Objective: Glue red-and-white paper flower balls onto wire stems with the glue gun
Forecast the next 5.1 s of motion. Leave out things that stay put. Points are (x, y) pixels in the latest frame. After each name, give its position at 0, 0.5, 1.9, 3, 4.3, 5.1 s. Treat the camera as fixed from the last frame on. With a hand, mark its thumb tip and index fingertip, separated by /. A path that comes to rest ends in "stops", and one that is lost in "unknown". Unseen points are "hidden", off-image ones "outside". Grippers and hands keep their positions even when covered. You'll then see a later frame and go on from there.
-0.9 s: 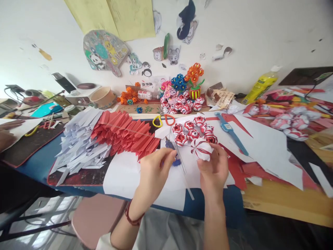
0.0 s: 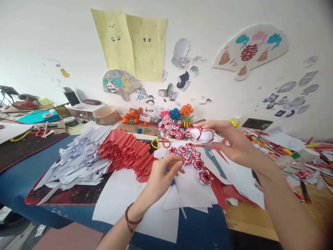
red-and-white paper flower ball on wire stem: (202, 135) (198, 131) (192, 127) (177, 122) (190, 120) (196, 119)
left hand: (183, 161)/(185, 165) (187, 158)/(189, 166) (181, 151)/(189, 160) (166, 151)/(171, 162) (180, 143)/(186, 151) (184, 145)/(188, 148)
right hand: (208, 143)/(202, 127) (203, 142)/(200, 123) (195, 141)/(200, 110) (227, 134)/(220, 143) (198, 125)/(189, 106) (204, 126)/(198, 104)

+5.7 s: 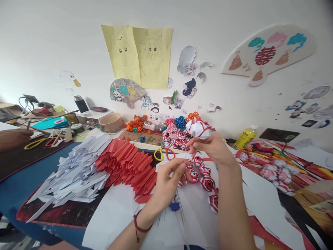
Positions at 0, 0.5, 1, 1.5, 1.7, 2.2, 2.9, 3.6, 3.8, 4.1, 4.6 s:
red-and-white paper flower ball on wire stem: (199, 129) (183, 121) (188, 124) (190, 135) (189, 139) (204, 155) (203, 130) (197, 137) (197, 138) (197, 144) (191, 170)
left hand: (187, 163)/(193, 166) (179, 162)/(186, 166) (181, 165)/(189, 171) (181, 168)/(186, 177) (182, 170)/(187, 180) (183, 182)/(189, 185) (186, 151)/(192, 157) (185, 138)/(195, 146) (182, 138)/(193, 146) (179, 152)/(174, 141) (186, 139)/(188, 144)

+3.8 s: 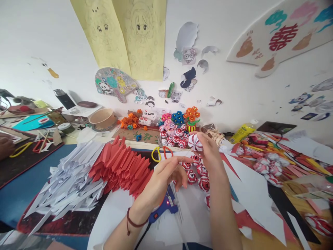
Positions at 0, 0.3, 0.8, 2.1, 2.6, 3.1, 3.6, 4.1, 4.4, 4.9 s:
red-and-white paper flower ball on wire stem: (196, 142) (196, 147) (190, 178) hidden (154, 131) stops
left hand: (181, 159)/(194, 164) (178, 174)/(172, 157) (186, 159)/(187, 164) unknown
right hand: (197, 133)/(190, 134) (197, 137)/(190, 140) (200, 169)/(187, 166) unknown

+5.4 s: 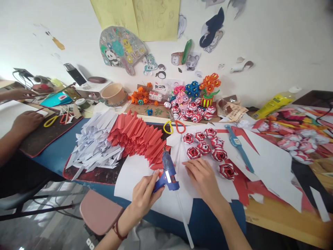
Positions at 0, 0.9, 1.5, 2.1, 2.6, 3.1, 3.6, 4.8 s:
blue hot glue gun: (168, 174) (164, 177) (164, 176) (176, 175) (181, 167) stops
red-and-white paper flower ball: (194, 153) (194, 153) (194, 153) (194, 153) (194, 153) (194, 153) (193, 154) (220, 174)
thin wire stem: hidden hidden (178, 160) (200, 152) (280, 160) (237, 173) (178, 167) (186, 174)
left hand: (161, 186)/(159, 171) (155, 187)/(154, 174) (156, 188)/(155, 174) (168, 185)/(166, 173) (176, 178)/(175, 166) (195, 178)/(193, 166) (176, 170)/(179, 171) (184, 178)/(186, 172)
right hand: (189, 166)/(183, 165) (175, 171)/(177, 172) (175, 171)/(178, 174) (209, 146)/(208, 150) (300, 153)/(304, 159) (258, 176)/(257, 175) (192, 158)/(191, 147) (234, 171)/(219, 165)

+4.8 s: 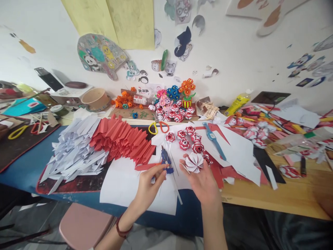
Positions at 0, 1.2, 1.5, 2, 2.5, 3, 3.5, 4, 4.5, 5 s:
blue hot glue gun: (166, 162) (166, 162) (166, 162) (166, 162) (165, 163) (154, 162) (158, 166) (155, 166) stops
red-and-white paper flower ball: (194, 162) (192, 165) (186, 165) (187, 164) (186, 163) (184, 163) (176, 161) stops
thin wire stem: (168, 167) (163, 176) (168, 202) (176, 195) (182, 189) stops
left hand: (166, 171)/(168, 166) (157, 173)/(161, 170) (168, 188)/(175, 182) (185, 204)/(194, 200) (163, 172)/(158, 159) (151, 172)/(153, 172) (153, 174)/(149, 187) (151, 172)/(152, 180) (151, 172)/(152, 183) (151, 172)/(153, 184)
right hand: (204, 158)/(193, 155) (192, 168)/(197, 162) (188, 165)/(190, 158) (193, 184)/(191, 176) (184, 170)/(189, 158) (180, 167)/(187, 155) (174, 167)/(180, 155) stops

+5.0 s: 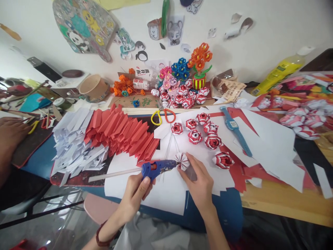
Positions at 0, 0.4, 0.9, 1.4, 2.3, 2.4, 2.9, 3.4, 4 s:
left hand: (149, 176)/(154, 188) (149, 175)/(153, 189) (149, 176)/(152, 191) (149, 177)/(147, 194) (148, 178)/(146, 196) (148, 178)/(149, 193) (148, 178)/(153, 189) (148, 177)/(151, 191) (149, 177)/(148, 196)

